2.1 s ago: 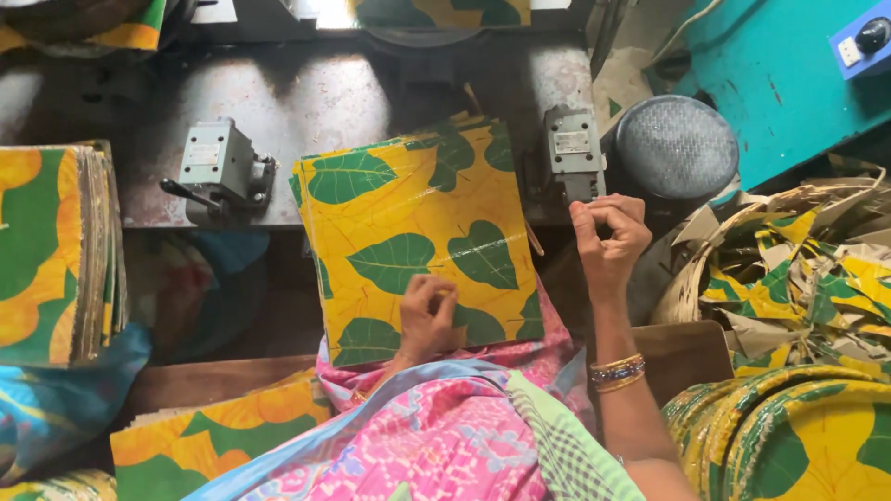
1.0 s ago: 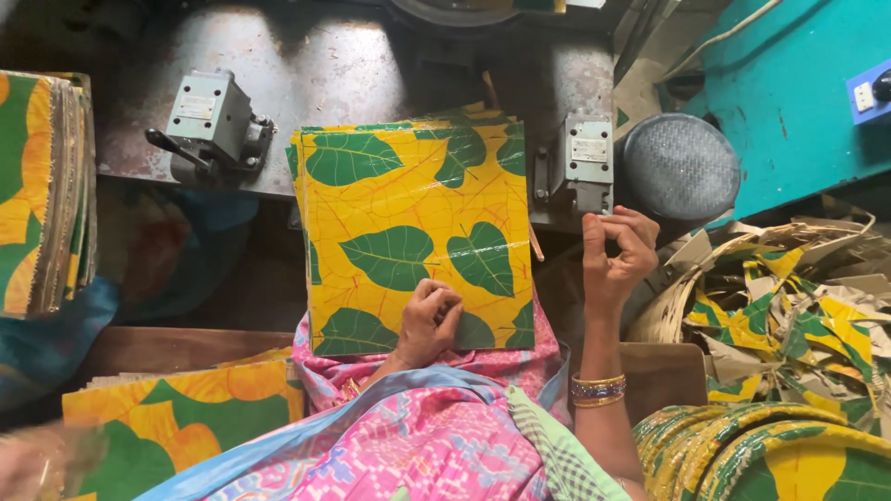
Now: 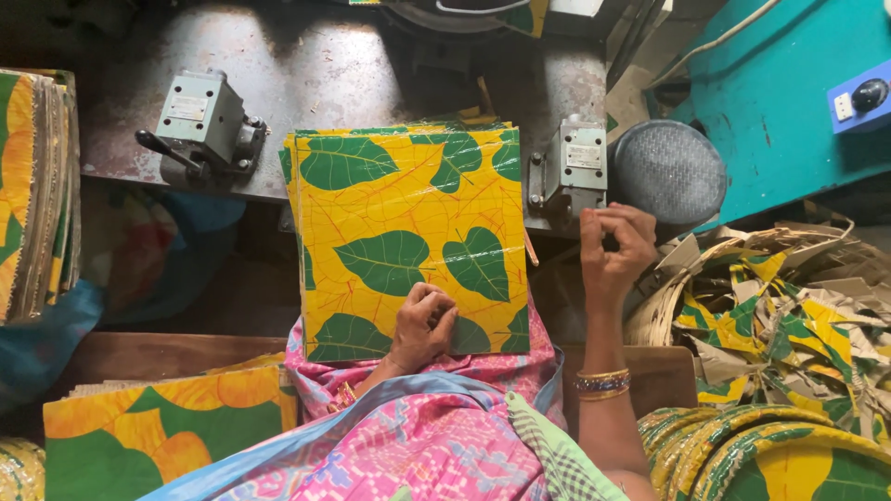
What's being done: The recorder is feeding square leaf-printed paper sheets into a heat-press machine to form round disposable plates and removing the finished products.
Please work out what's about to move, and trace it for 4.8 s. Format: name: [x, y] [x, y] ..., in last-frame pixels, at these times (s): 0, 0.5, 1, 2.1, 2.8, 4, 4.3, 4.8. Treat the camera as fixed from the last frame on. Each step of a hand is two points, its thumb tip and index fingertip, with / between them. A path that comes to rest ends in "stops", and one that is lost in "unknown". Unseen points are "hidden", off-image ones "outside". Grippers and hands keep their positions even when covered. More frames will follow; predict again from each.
stack of yellow sheets with green leaf print: [411, 239] [411, 239] [418, 229] [449, 191] [473, 78] [457, 96] [430, 168] [399, 185]
stack of orange flower-print sheets: [167, 431] [167, 431] [167, 431] [167, 431] [167, 431] [167, 431] [167, 431] [176, 466]
black press lever: [607, 230] [565, 190] stops
left hand: [454, 310]/[450, 305] [436, 303]/[431, 299] [346, 266]/[304, 245] [360, 234]/[344, 246] [319, 197]/[294, 189] [356, 194]/[321, 181] [359, 191]/[334, 181] [119, 495]/outside
right hand: [590, 207]/[592, 217] [643, 182]/[661, 176] [493, 277]/[529, 242] [525, 234]/[523, 223] [542, 188]/[558, 162] [544, 196]/[550, 155] [513, 220]/[531, 177] [333, 259]/[325, 238]

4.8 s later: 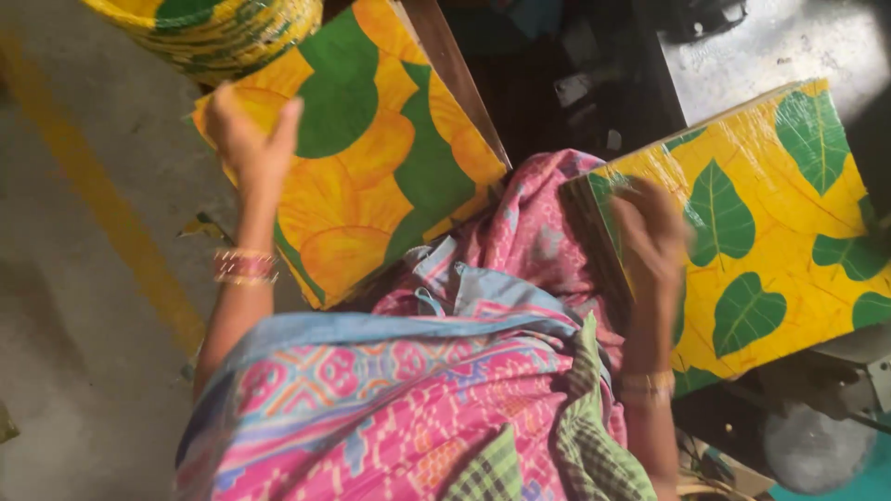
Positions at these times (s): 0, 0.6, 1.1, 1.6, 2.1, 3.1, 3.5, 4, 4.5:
stack of orange flower-print sheets: [355, 146] [316, 149] [182, 147] [751, 262] [724, 287] [681, 294] [682, 318] stops
left hand: [309, 106]/[243, 87] [247, 206]/[250, 206] [132, 214]/[146, 190] [621, 153]/[625, 94] [647, 230]/[649, 182] [729, 196]/[723, 167] outside/[885, 179] outside outside
right hand: [624, 206]/[642, 185] [432, 174]/[446, 190] [374, 249]/[392, 209] [736, 427]/[830, 419] [713, 421]/[758, 429] outside outside outside outside

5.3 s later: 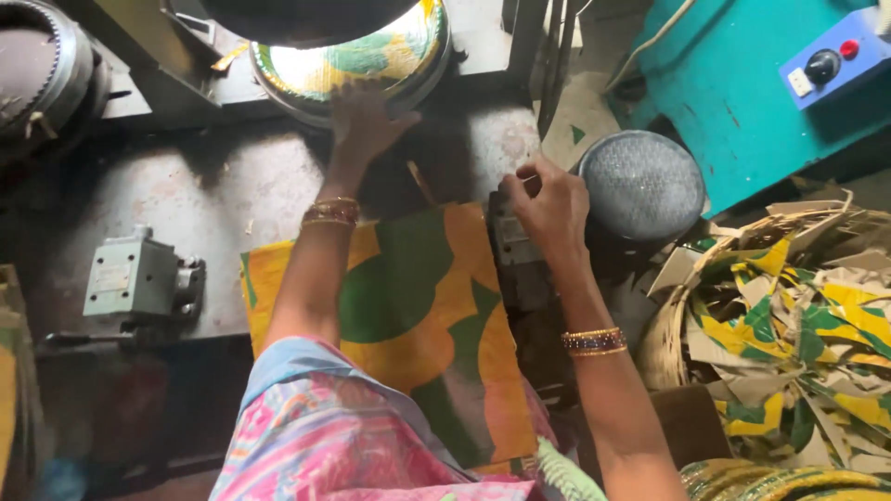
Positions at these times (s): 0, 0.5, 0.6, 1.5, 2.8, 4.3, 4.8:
leaf-print paper plate: [351, 50] [349, 220] [358, 271] [300, 360] outside stops
printed paper trimming: hidden [324, 138] [322, 183] [478, 197] hidden hidden hidden
left hand: [419, 116]/[376, 75] [329, 335]/[339, 311] [313, 400]/[324, 370] [197, 414]/[182, 406] [569, 488]/[569, 440] [230, 175]/[224, 161] [245, 134]/[238, 122]
right hand: [507, 174]/[520, 173] [511, 175]/[522, 175] [515, 170]/[527, 170] [502, 195]/[528, 179] outside [451, 109]/[465, 93] [447, 68]/[462, 55]

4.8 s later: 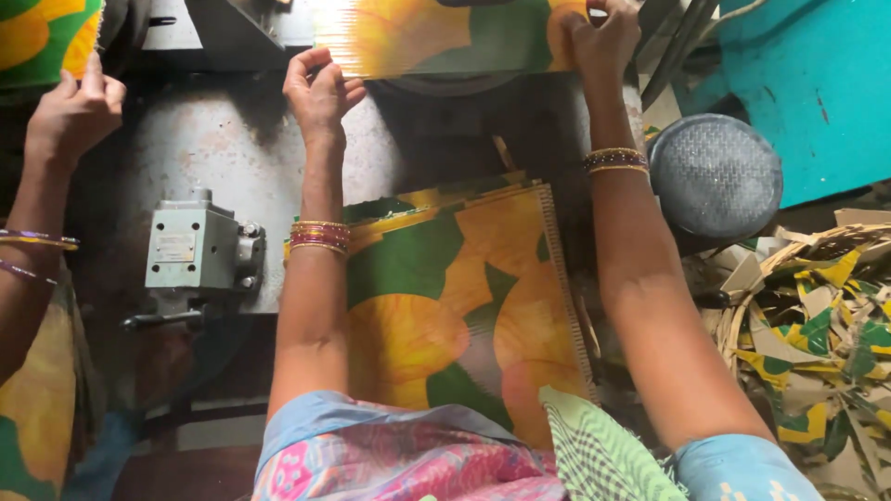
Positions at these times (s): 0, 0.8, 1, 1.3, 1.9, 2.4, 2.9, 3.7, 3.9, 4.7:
black press lever: hidden [680, 280] [676, 298] [691, 310] [687, 305] [685, 307] [685, 308] [683, 308] [682, 308] [689, 292]
single orange flower-print sheet: [448, 35] [465, 64] stops
left hand: [335, 65]/[327, 51] [371, 332]/[347, 319] [417, 344]/[402, 338] [424, 364]/[413, 358] [459, 379]/[453, 379] [458, 382]/[453, 382] [460, 383]/[455, 382] [453, 383]/[447, 380] [452, 382]/[446, 379] [444, 379]/[438, 377]
right hand: [570, 14]/[590, 1] [702, 254]/[691, 260] [716, 290]/[691, 304] [724, 306]/[693, 297] [716, 306]/[685, 293] [715, 307]/[685, 295] [712, 307]/[683, 297] [714, 308]/[682, 295] [714, 308]/[682, 295] [720, 276]/[692, 268]

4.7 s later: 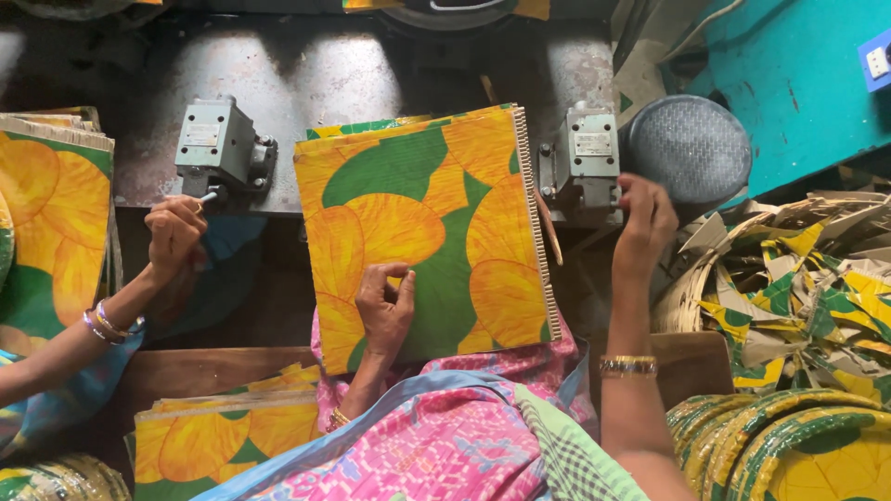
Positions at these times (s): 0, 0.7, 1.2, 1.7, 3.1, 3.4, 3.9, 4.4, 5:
black press lever: [621, 199] [633, 179] [633, 179] hidden [623, 146] [628, 101] [620, 117] [624, 121] [635, 185]
left hand: [410, 274]/[405, 270] [408, 270]/[400, 264] [400, 248]/[392, 242] [336, 18]/[343, 33] [366, 128]/[368, 133] [421, 132]/[420, 136] [396, 96]/[394, 98] [344, 31]/[338, 42] [467, 244]/[461, 237]
right hand: [642, 177]/[622, 177] [647, 201]/[640, 202] [559, 246]/[568, 232] [559, 38]/[564, 36] [617, 117]/[621, 115] [624, 82]/[620, 88] [621, 94]/[620, 104] [619, 101]/[619, 108] [654, 164]/[640, 167]

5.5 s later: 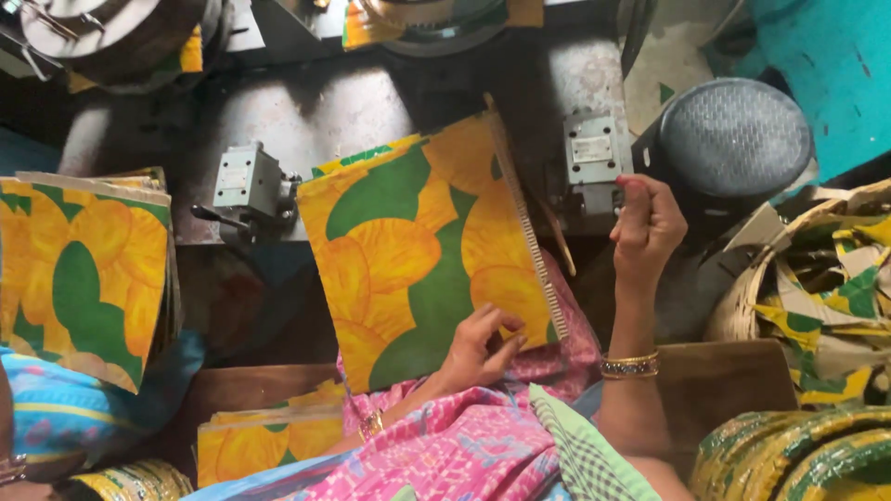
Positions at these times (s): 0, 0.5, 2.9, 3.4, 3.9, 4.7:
single orange flower-print sheet: [443, 19] [443, 19] [443, 19] [443, 19] [448, 49] hidden
left hand: [521, 338]/[517, 328] [516, 348]/[515, 339] [479, 332]/[472, 325] [337, 98]/[345, 101] [346, 65]/[351, 77] [426, 265]/[447, 251]

